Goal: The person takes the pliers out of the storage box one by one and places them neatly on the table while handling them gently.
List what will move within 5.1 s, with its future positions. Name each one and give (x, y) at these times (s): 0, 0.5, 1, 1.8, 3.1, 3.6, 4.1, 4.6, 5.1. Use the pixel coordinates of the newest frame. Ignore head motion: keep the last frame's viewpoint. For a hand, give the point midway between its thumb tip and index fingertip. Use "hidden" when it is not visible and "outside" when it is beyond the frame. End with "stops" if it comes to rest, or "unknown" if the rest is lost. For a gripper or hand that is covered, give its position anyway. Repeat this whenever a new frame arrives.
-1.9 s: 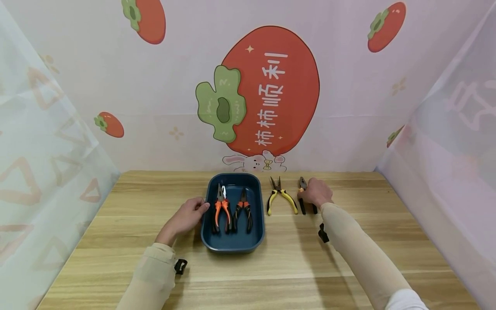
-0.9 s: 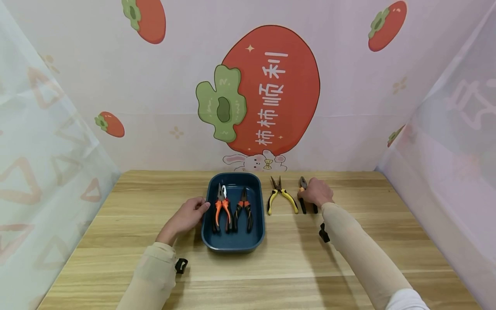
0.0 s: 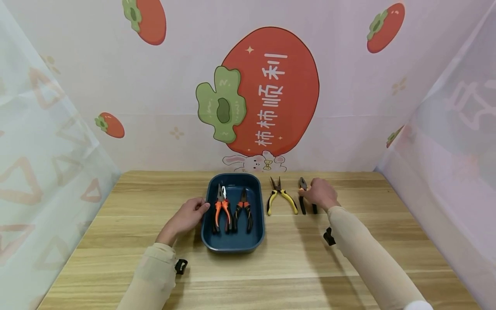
right hand: (302, 194) (297, 191) (287, 186) (272, 189) (248, 190) (242, 191) (236, 190) (231, 191) (225, 192)

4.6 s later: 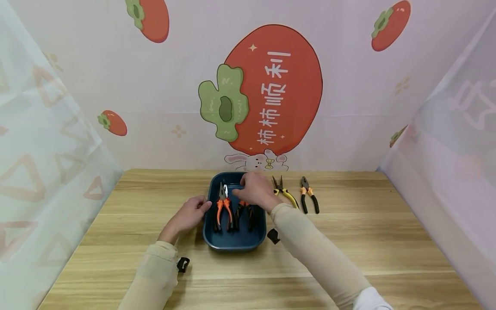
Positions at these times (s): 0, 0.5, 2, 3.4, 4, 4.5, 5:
right hand: (233, 189) (227, 191) (219, 197) (215, 203) (213, 203) (214, 201) (216, 198)

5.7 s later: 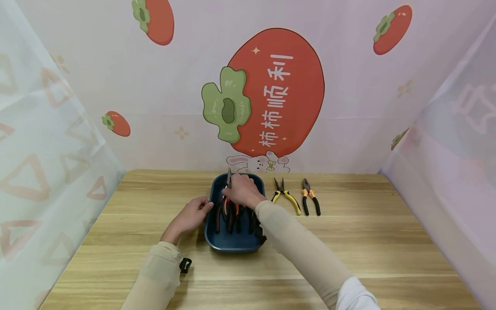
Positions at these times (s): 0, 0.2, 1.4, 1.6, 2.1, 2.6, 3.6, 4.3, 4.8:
orange-handled long-nose pliers: (231, 200) (234, 197) (262, 181) (270, 180) (286, 184) (300, 188) (322, 193) (329, 195) (330, 196)
right hand: (223, 194) (226, 193) (254, 175) (261, 175) (278, 179) (292, 182) (313, 187) (321, 188) (322, 191)

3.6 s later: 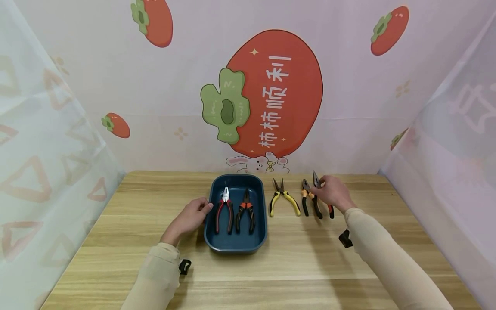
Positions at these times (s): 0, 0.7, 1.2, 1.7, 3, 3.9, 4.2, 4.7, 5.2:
right hand: (312, 188) (320, 189) (321, 191) (321, 192) (320, 195) (321, 188) (317, 187) (309, 187) (298, 188)

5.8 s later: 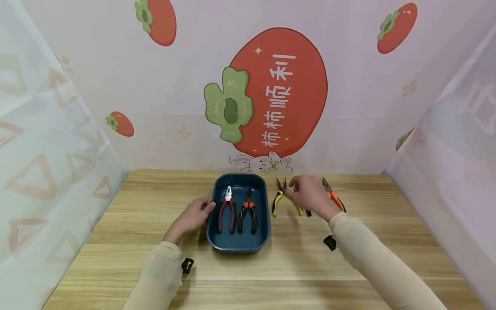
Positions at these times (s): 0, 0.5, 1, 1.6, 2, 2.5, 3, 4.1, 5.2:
black long-nose pliers with red accents: (248, 208) (248, 208) (248, 208) (248, 208) (250, 207) (251, 206) (251, 207) (252, 205) (262, 195)
right hand: (285, 191) (270, 193) (256, 194) (245, 202) (244, 202) (244, 205) (243, 206) (243, 203) (258, 195)

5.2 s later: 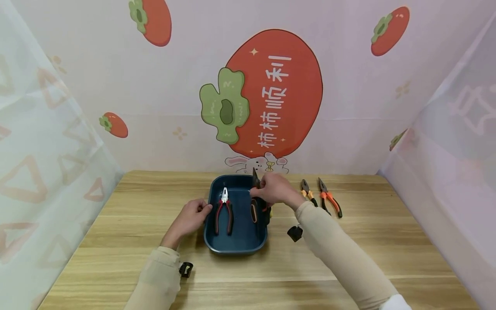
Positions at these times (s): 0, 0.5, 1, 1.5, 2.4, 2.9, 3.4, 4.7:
black long-nose pliers with red accents: (259, 195) (274, 195) (295, 196) (311, 197) (340, 196) (348, 197) (349, 198) (344, 197)
right hand: (255, 196) (270, 196) (288, 195) (304, 195) (333, 195) (342, 194) (342, 198) (340, 200)

